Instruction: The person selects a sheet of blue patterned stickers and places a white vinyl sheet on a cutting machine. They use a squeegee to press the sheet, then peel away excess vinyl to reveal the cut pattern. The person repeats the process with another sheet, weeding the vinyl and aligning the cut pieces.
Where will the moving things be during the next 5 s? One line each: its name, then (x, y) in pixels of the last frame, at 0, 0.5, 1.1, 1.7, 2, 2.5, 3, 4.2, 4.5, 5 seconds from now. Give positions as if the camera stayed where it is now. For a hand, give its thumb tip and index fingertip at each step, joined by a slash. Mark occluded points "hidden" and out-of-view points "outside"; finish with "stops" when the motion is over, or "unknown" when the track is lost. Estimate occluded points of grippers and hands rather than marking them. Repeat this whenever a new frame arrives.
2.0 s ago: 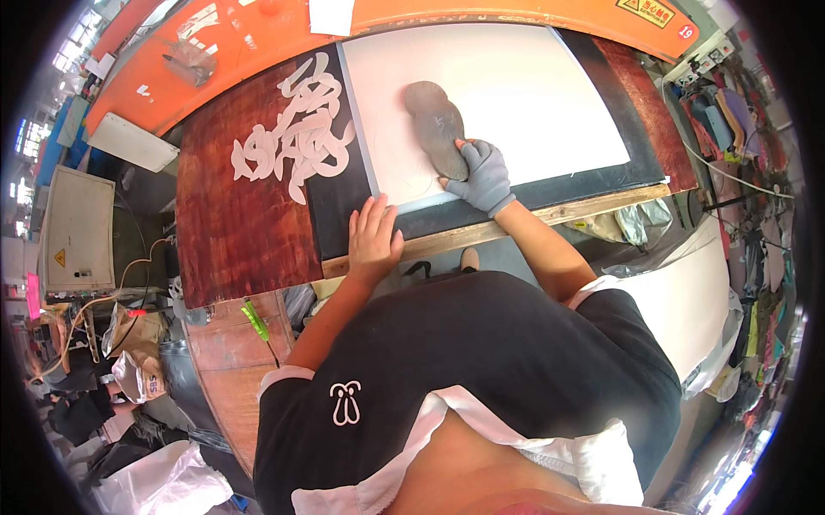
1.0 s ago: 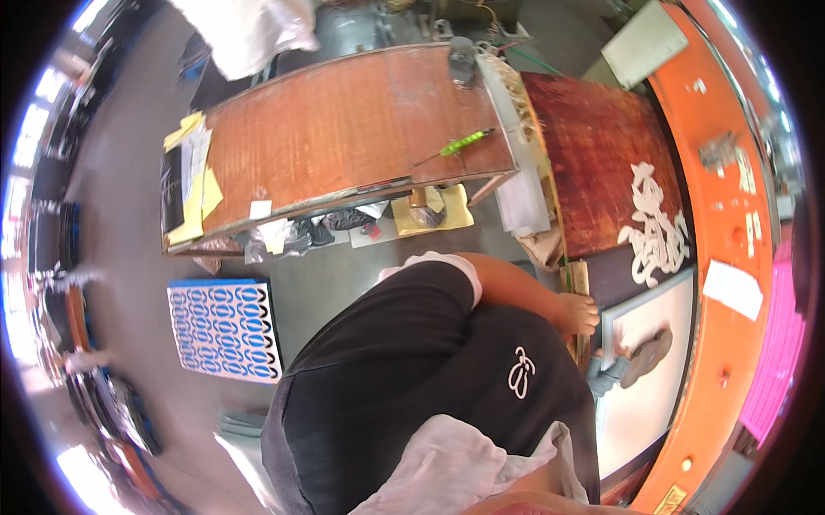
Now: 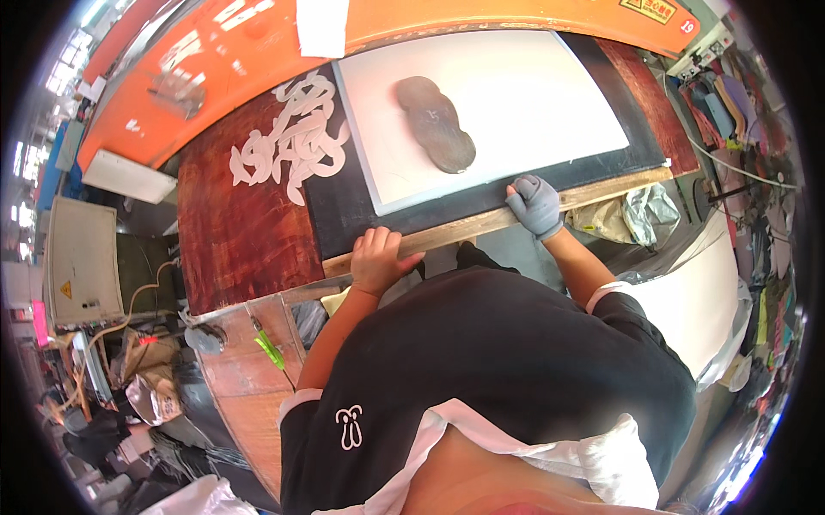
sole-shaped metal cutting die: (434, 124) (434, 124) (434, 124) (434, 124) (434, 124) (447, 204) (510, 232) (509, 224) stops
wood-edged black sliding cutting board: (458, 209) (482, 189) (495, 148) (454, 149) (462, 184) (486, 303) (507, 344) (502, 339) (532, 354) (517, 373)
left hand: (420, 255)/(397, 245) (418, 224)/(397, 227) (381, 184)/(375, 190) (379, 175)/(368, 182) (392, 207)/(379, 217) (427, 317)/(420, 323) (442, 364)/(433, 372) (433, 353)/(423, 362) (429, 372)/(418, 378) (403, 382)/(395, 389)
right hand: (510, 191)/(517, 194) (519, 180)/(520, 175) (613, 98)/(610, 105) (514, 151)/(517, 148) (528, 182)/(531, 183) (455, 267)/(474, 223) (519, 299)/(540, 263) (530, 348)/(537, 345) (618, 367)/(616, 356) (593, 398)/(597, 394)

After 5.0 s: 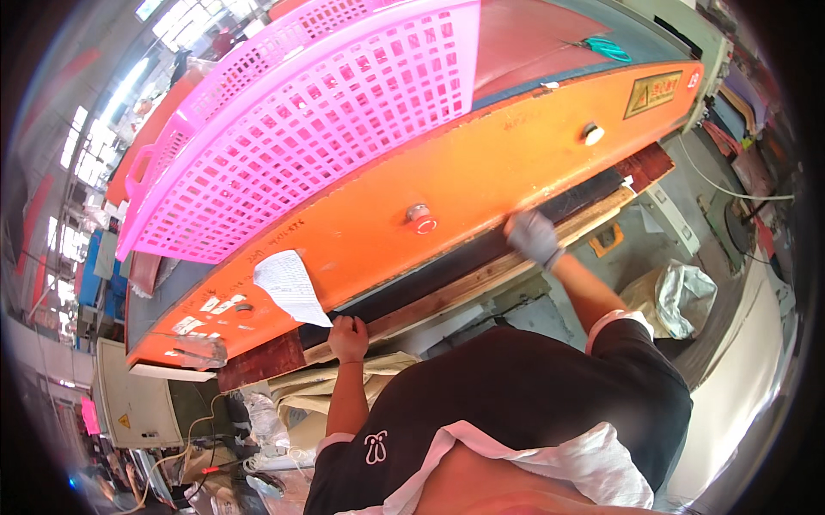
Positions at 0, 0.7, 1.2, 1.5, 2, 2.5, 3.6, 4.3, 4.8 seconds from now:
sole-shaped metal cutting die: (415, 218) (415, 218) (415, 218) (451, 251) (503, 268) (508, 273) hidden hidden (450, 191)
wood-edged black sliding cutting board: (445, 270) (421, 245) (449, 313) (474, 360) (512, 391) (507, 390) (473, 213) (436, 212) (461, 263)
left hand: (356, 317)/(353, 328) (342, 284)/(335, 295) (369, 350)/(361, 361) (389, 401)/(383, 411) (400, 444)/(395, 455) (396, 441)/(390, 453) (332, 266)/(327, 278) (322, 264)/(316, 276) (340, 316)/(332, 330)
right hand: (507, 228)/(512, 226) (466, 235)/(473, 236) (471, 285)/(480, 253) (456, 320)/(471, 273) (530, 343)/(544, 299) (542, 348)/(559, 306) (569, 94)/(567, 98) (489, 203)/(497, 205) (529, 244)/(539, 247)

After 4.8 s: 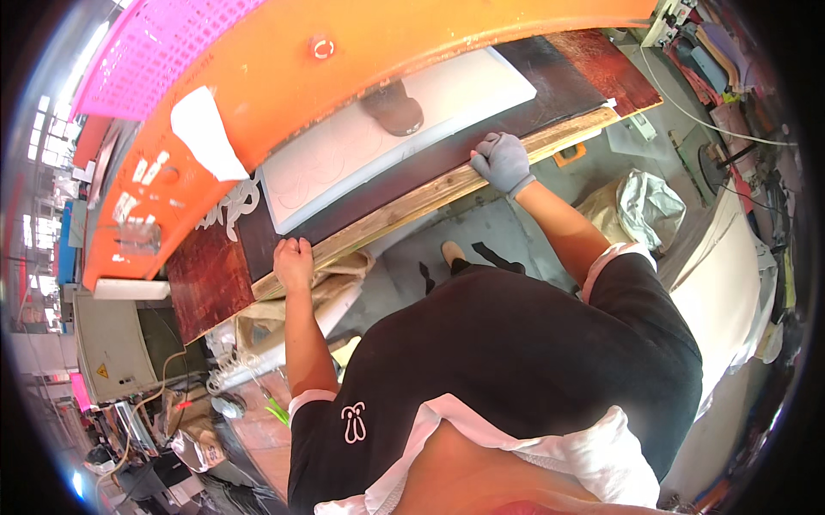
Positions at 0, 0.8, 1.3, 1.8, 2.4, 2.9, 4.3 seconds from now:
sole-shaped metal cutting die: (391, 108) (481, 173) (495, 182) (500, 178) stops
wood-edged black sliding cutting board: (406, 176) (464, 284) (464, 294) (477, 296) (479, 296) (462, 306) (440, 311)
left hand: (302, 240)/(297, 254) (354, 362)/(353, 374) (354, 365)/(354, 376) (352, 367)/(352, 379) (442, 337)/(436, 350) (483, 329)/(471, 339) (486, 320)/(474, 330)
right hand: (472, 157)/(483, 159) (495, 227)/(510, 182) (511, 240)/(523, 191) (537, 268)/(544, 265) (519, 294)/(530, 290) (526, 291)/(541, 291) (530, 284)/(546, 283)

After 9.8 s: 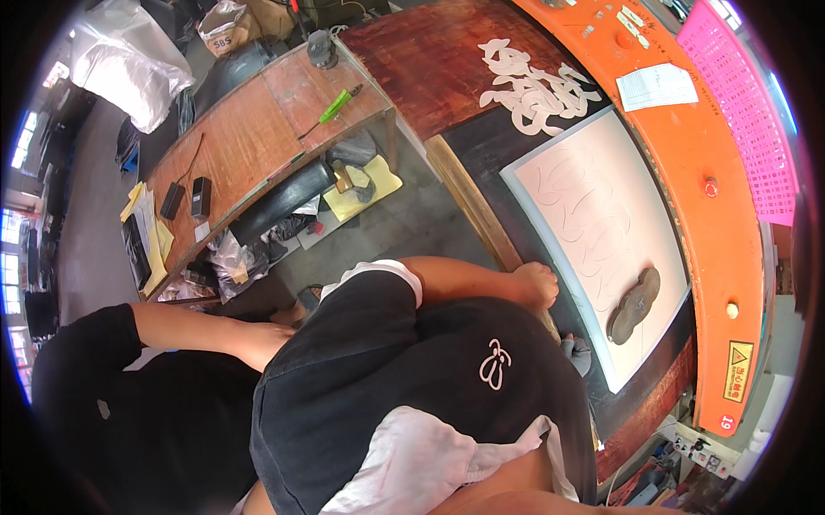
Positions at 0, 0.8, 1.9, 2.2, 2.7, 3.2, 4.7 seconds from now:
sole-shaped metal cutting die: (634, 305) (634, 305) (634, 305) (634, 305) (633, 304) (645, 308) (637, 322)
left hand: (548, 301)/(541, 297) (548, 299)/(538, 295) (541, 299)/(530, 294) (538, 296)/(525, 289) stops
right hand: (569, 337)/(565, 349) (568, 336)/(564, 348) (563, 336)/(559, 347) (563, 336)/(559, 349) (601, 330)/(628, 333) (631, 333)/(637, 332) (607, 337)/(635, 340)

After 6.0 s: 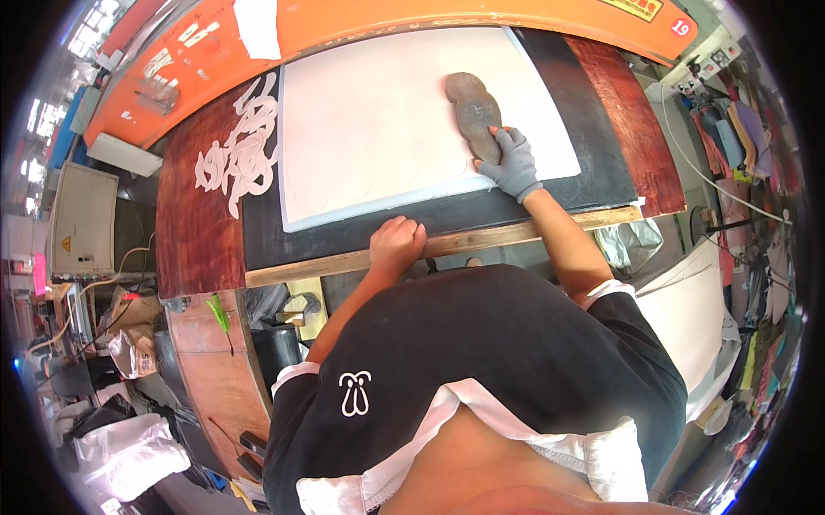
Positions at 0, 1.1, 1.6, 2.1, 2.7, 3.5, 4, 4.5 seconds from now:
sole-shaped metal cutting die: (476, 117) (497, 107) stops
wood-edged black sliding cutting board: (432, 215) (432, 215) (418, 200) (452, 203) (442, 182) (455, 187) (456, 167) (465, 234)
left hand: (421, 228)/(409, 237) (433, 222)/(425, 230) (436, 225)/(429, 233) (426, 225)/(415, 232) (421, 219)/(408, 227) (397, 225)/(389, 231) (399, 211)/(387, 214) (429, 284)/(419, 283)
right hand: (478, 164)/(493, 129) (490, 156)/(504, 126) (499, 176)/(507, 152) (510, 209)/(515, 211) (508, 208)/(513, 207) (550, 222)/(556, 216) (520, 216)/(527, 209) (540, 280)/(545, 282)

